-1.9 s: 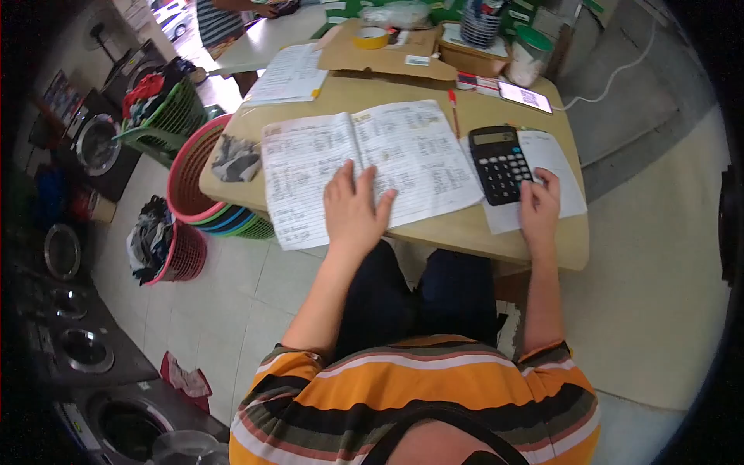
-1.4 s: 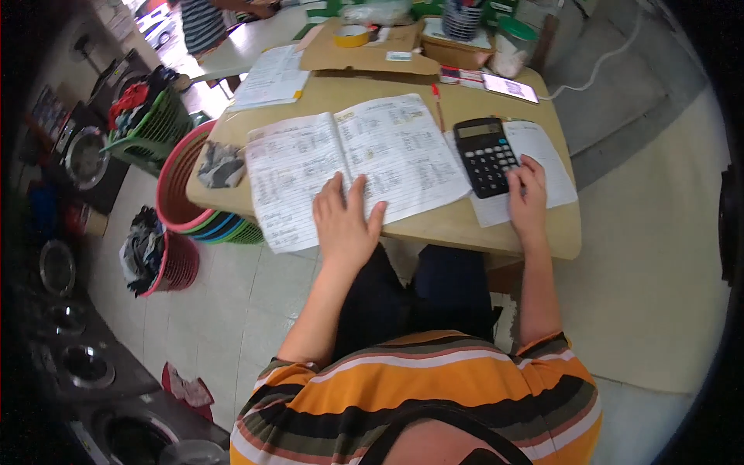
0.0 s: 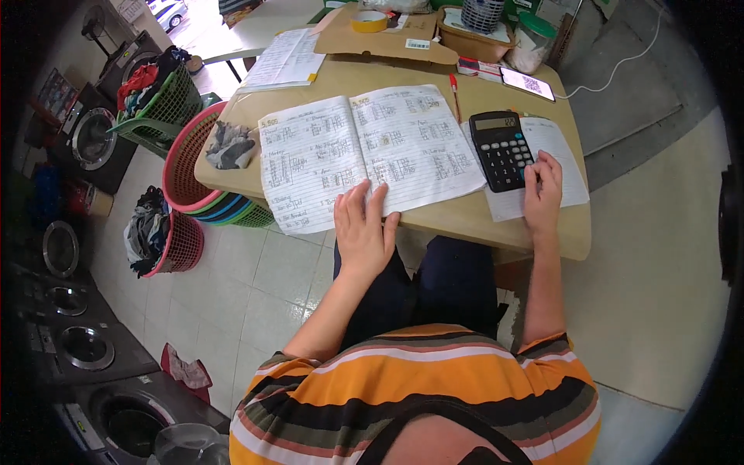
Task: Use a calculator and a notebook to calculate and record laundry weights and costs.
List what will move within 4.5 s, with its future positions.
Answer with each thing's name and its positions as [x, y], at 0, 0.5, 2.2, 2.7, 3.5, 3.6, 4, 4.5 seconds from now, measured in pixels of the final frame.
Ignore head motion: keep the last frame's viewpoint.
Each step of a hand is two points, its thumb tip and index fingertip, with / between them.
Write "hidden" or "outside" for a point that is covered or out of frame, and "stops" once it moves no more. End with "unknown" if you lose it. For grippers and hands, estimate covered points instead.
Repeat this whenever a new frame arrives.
left hand: [395, 212]/[381, 184] [392, 215]/[381, 188] [397, 232]/[390, 213] [397, 232]/[390, 211] [415, 165]/[395, 135] [419, 159]/[399, 129] [421, 168]/[400, 138] [422, 179]/[401, 153]
right hand: [529, 166]/[529, 169] [518, 171]/[515, 167] [522, 170]/[520, 166] [501, 171]/[500, 170] [524, 169]/[525, 167] stops

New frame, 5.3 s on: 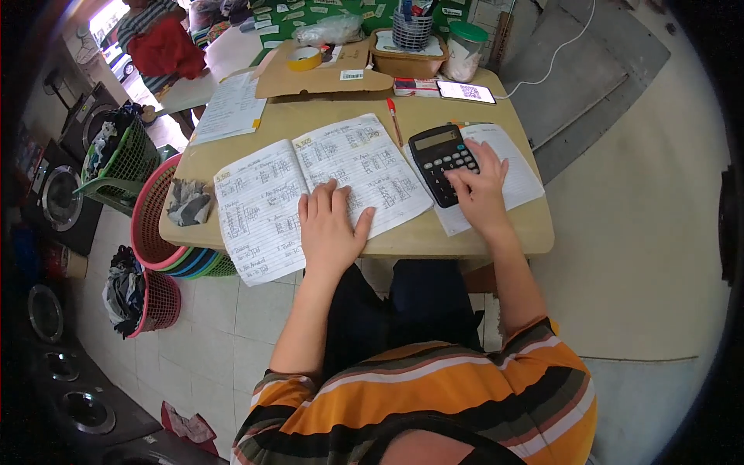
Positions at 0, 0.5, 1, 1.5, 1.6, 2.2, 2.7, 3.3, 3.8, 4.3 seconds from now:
left hand: [368, 208]/[345, 189] [368, 210]/[343, 191] [364, 223]/[340, 208] [361, 222]/[339, 209] [361, 222]/[338, 208] [363, 222]/[339, 207] [363, 222]/[339, 200] stops
right hand: [449, 178]/[449, 178] [477, 176]/[476, 179] [470, 177]/[472, 180] [458, 173]/[457, 169] [449, 171]/[449, 167] [478, 179]/[480, 185] [470, 179]/[467, 177] [453, 166]/[455, 165] [475, 176]/[475, 178] [473, 177]/[472, 177]

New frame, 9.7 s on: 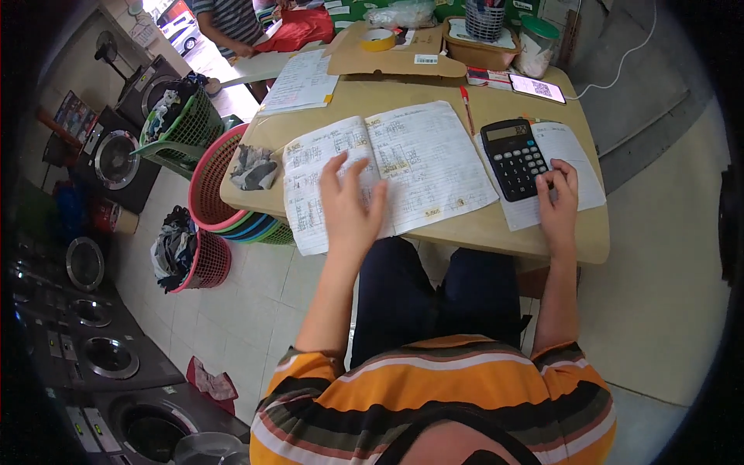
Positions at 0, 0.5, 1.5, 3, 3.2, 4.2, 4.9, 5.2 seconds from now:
left hand: [376, 184]/[355, 161] [402, 179]/[378, 155] [401, 180]/[375, 157] [404, 184]/[377, 164] [403, 184]/[377, 164] [403, 211]/[381, 183] unknown
right hand: [540, 176]/[542, 178] [525, 181]/[523, 177] [544, 172]/[546, 179] [520, 178]/[519, 176] [539, 171]/[536, 170] [532, 177]/[529, 171] [514, 192]/[518, 191] [541, 178]/[542, 180]

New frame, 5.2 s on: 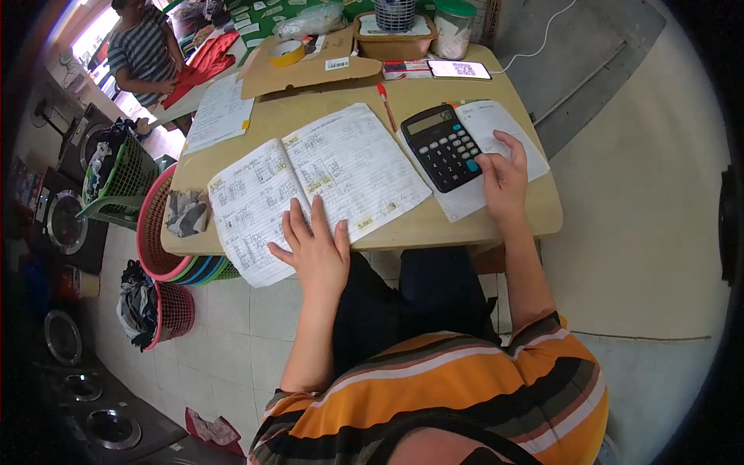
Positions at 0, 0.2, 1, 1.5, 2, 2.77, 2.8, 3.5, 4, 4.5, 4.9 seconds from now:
left hand: [339, 224]/[313, 201] [340, 222]/[314, 200] [332, 194]/[304, 177] [335, 197]/[307, 179] [338, 196]/[311, 177] [337, 199]/[312, 180] [337, 199]/[312, 181] [331, 197]/[306, 180] stops
right hand: [475, 161]/[477, 163] [476, 161]/[479, 163] [475, 161]/[478, 161] [471, 165]/[470, 160] [474, 164]/[472, 159] [474, 163]/[472, 160] [474, 163]/[472, 161] [472, 158]/[475, 157] [473, 160]/[474, 164] [465, 162]/[461, 156] [460, 169]/[459, 164]

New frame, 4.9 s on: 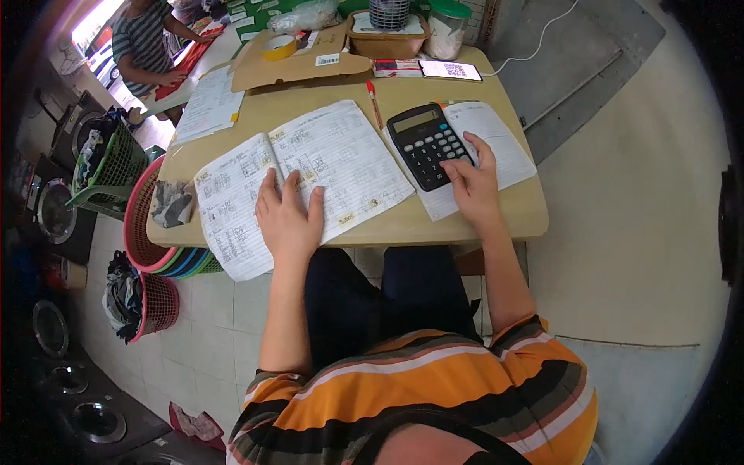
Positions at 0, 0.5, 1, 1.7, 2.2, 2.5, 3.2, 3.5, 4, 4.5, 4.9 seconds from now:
left hand: [317, 190]/[293, 173] [315, 194]/[290, 178] [333, 217]/[304, 195] [329, 220]/[303, 196] [328, 219]/[300, 197] [335, 232]/[311, 207] [327, 242]/[311, 220] [326, 241]/[311, 220] [327, 243]/[312, 222] [330, 242]/[310, 221] [326, 184]/[301, 162]
right hand: [446, 169]/[445, 164] [459, 158]/[463, 165] [460, 158]/[461, 160] [423, 159]/[424, 158] [457, 161]/[455, 159] [465, 159]/[468, 166] [449, 162]/[448, 159] [437, 161]/[437, 157] [462, 162]/[463, 167] [464, 162]/[468, 170] [455, 164]/[458, 160]

